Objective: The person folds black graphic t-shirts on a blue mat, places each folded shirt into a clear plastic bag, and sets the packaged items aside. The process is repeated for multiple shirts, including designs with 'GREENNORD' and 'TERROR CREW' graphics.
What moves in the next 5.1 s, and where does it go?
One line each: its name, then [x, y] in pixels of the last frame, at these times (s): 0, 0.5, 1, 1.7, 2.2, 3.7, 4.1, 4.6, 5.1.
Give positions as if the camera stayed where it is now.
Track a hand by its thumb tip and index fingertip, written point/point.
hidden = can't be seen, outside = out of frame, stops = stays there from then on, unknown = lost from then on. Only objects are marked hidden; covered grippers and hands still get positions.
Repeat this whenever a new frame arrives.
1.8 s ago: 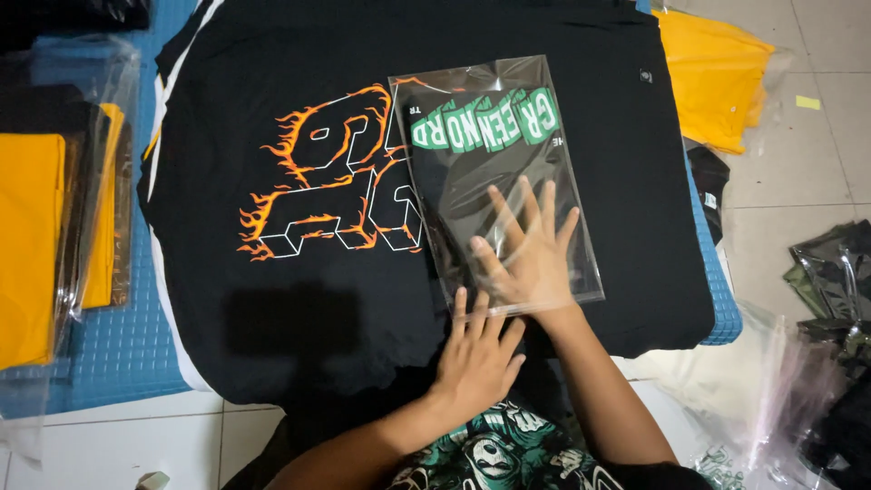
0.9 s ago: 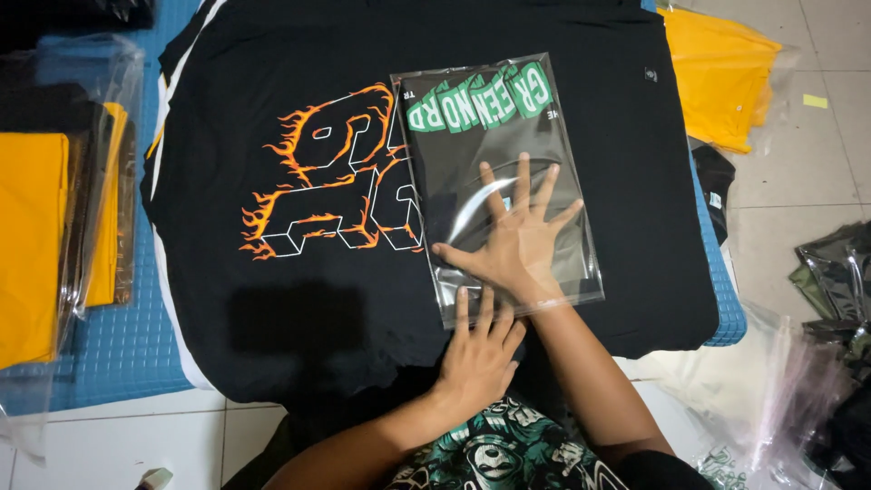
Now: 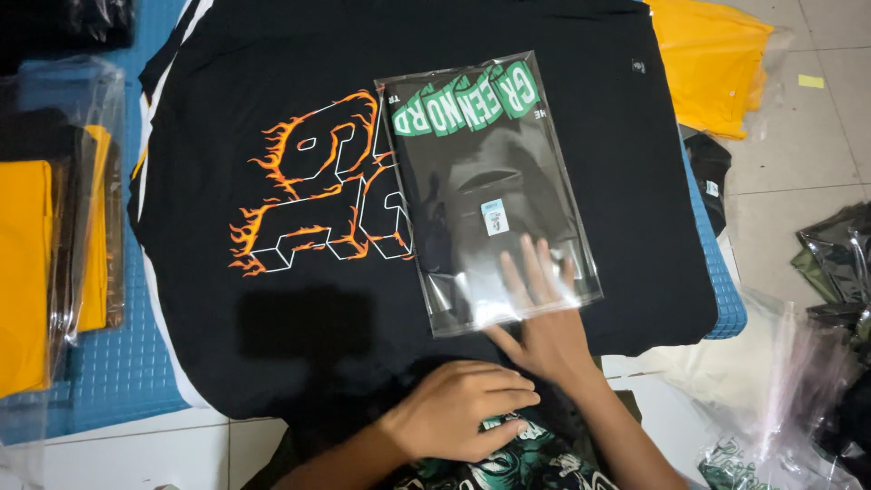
black GREENNORD t-shirt in clear plastic bag: [485, 188] [487, 200] [481, 208] [451, 233] [456, 229] outside outside outside outside
left hand: [524, 421]/[537, 399] [454, 103]/[467, 89] [433, 96]/[414, 89] [327, 234]/[329, 276] [337, 230]/[323, 226] outside outside outside outside
right hand: [482, 325]/[502, 255] [542, 327]/[543, 321] [574, 320]/[553, 313] [591, 204]/[601, 198] [554, 205]/[554, 201] unknown

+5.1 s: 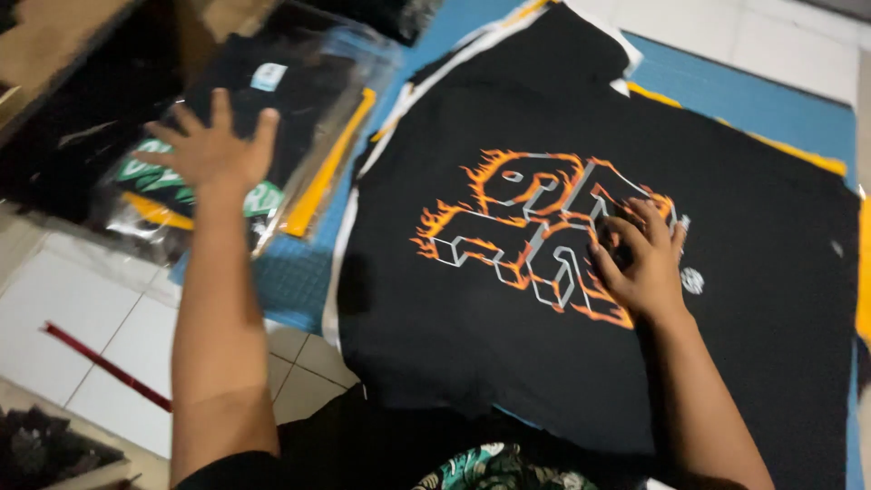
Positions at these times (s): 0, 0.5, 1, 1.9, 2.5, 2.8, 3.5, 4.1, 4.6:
black t-shirt with flaming 1927 print: [578, 238] [578, 238] [578, 238] [575, 243] [571, 247] [566, 250] [565, 259] [563, 267] [577, 250]
left hand: [273, 109]/[217, 90] [361, 174]/[341, 147] [413, 283]/[412, 260] [347, 277]/[333, 281] [344, 269]/[339, 278] [345, 270]/[337, 297] [368, 340]/[334, 361] [358, 336]/[342, 345] [388, 215]/[378, 226]
right hand: [596, 249]/[607, 220] [708, 363]/[736, 333] [797, 458]/[823, 439] outside outside outside outside outside outside

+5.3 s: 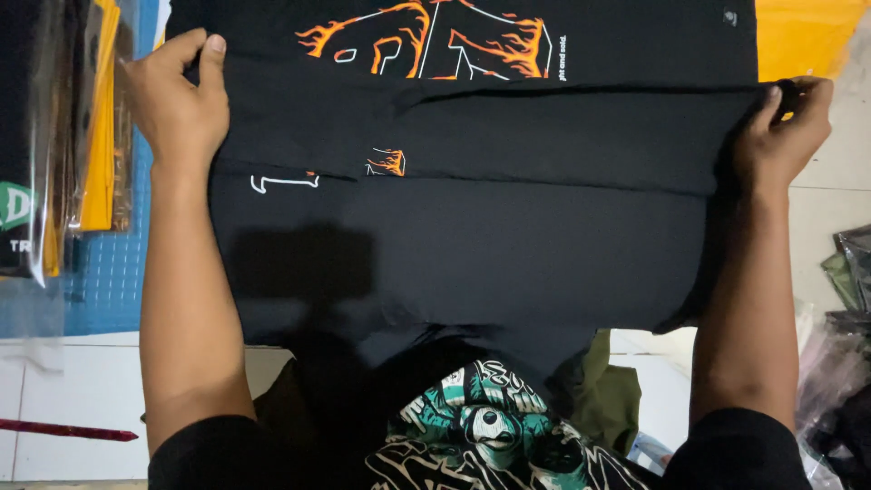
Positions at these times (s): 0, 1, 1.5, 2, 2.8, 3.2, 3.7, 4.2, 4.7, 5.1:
black t-shirt with flaming 1927 print: [463, 82] [453, 74] [461, 72] [464, 66] [453, 50] [458, 46] [453, 43] [448, 48] [441, 54] [442, 54]
left hand: [215, 42]/[215, 50] [175, 124]/[164, 100] [187, 118]/[181, 100] [272, 85]/[244, 50] [239, 13]/outside [330, 76]/[331, 43] [267, 65]/[254, 26] [175, 168]/[157, 151] [161, 157]/[152, 156] [146, 161]/[151, 162]
right hand: [784, 90]/[790, 90] [736, 107]/[751, 100] [745, 111]/[751, 109] [705, 101]/[736, 87] [388, 94]/[381, 30] [501, 62]/[511, 14] [717, 69]/[725, 48] [729, 115]/[741, 116] [737, 172]/[739, 188] [757, 173]/[756, 171]

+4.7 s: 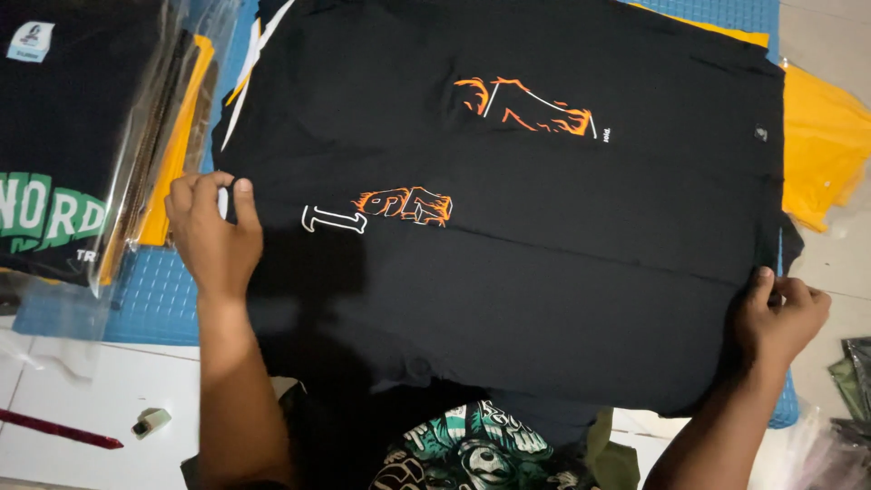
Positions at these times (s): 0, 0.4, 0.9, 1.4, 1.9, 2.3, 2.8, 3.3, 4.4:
black t-shirt with flaming 1927 print: [510, 129] [511, 129] [517, 131] [531, 132] [524, 133] [519, 129] [511, 139] stops
left hand: [242, 185]/[233, 182] [225, 185]/[229, 186] [212, 184]/[220, 183] [351, 173]/[367, 155] [503, 214]/[521, 174] [354, 170]/[352, 132] [359, 189]/[333, 134] [365, 188]/[318, 133] [360, 185]/[346, 141]
right hand: [767, 272]/[768, 286] [787, 276]/[786, 273] [804, 280]/[803, 275] [773, 241]/[786, 228] [730, 192]/[756, 166] [708, 194]/[734, 147] [771, 180]/[770, 171] [636, 270]/[659, 275] [565, 123]/[574, 98]

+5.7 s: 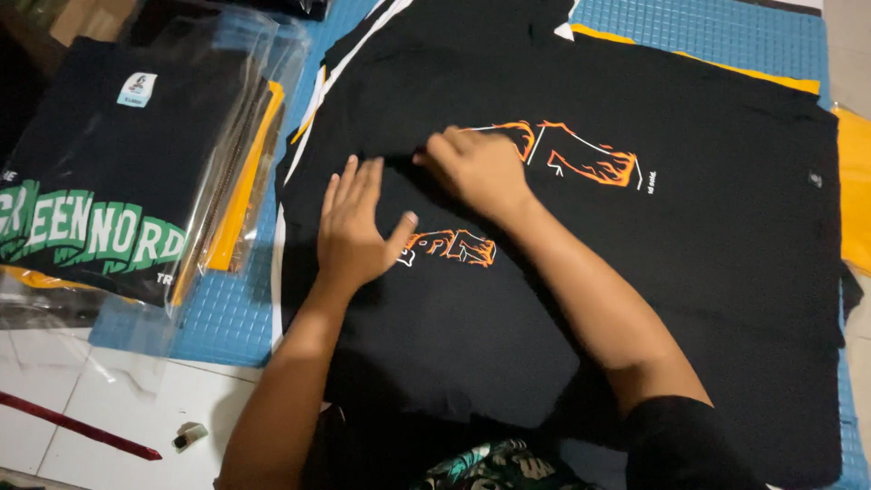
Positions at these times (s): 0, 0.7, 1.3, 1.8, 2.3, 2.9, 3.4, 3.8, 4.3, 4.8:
black t-shirt with flaming 1927 print: [551, 170] [556, 174] [555, 174] [555, 169] [536, 168] [560, 154] [561, 153] [561, 158] [563, 163] [541, 178]
left hand: [412, 220]/[378, 162] [395, 189]/[384, 160] [454, 187]/[430, 141] [511, 92]/[506, 58] [630, 62]/[621, 59] [647, 43]/[652, 40] [647, 61]/[643, 61] [657, 49]/[656, 51] [652, 45]/[648, 47] [647, 51]/[640, 41]
right hand: [423, 155]/[441, 156] [457, 244]/[465, 209] [749, 217]/[773, 191] [798, 162]/[814, 148] [820, 125]/[826, 110] [843, 110]/[852, 103] [828, 115]/[832, 101] [823, 113]/[831, 101] [864, 97]/[869, 97] [839, 108]/[846, 117]

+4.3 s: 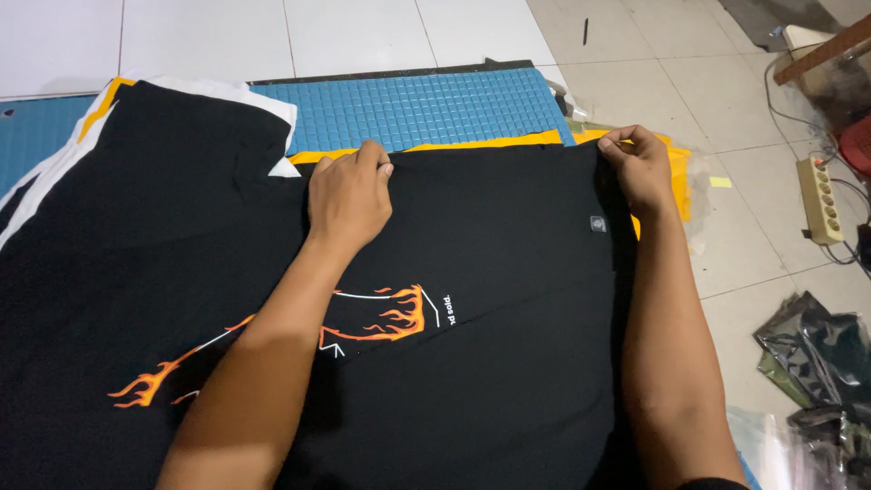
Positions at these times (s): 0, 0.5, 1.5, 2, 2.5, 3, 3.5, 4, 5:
black t-shirt with flaming 1927 print: [354, 320] [346, 331] [353, 313] [359, 315] [355, 308] [342, 371] [358, 373] [375, 401] [357, 402]
left hand: [385, 167]/[384, 167] [384, 172]/[372, 165] [48, 239]/[31, 238] [33, 240]/[30, 245] outside outside outside outside [80, 381]/[78, 371]
right hand: [599, 144]/[603, 141] [587, 148]/[597, 152] [579, 146]/[580, 153] unknown

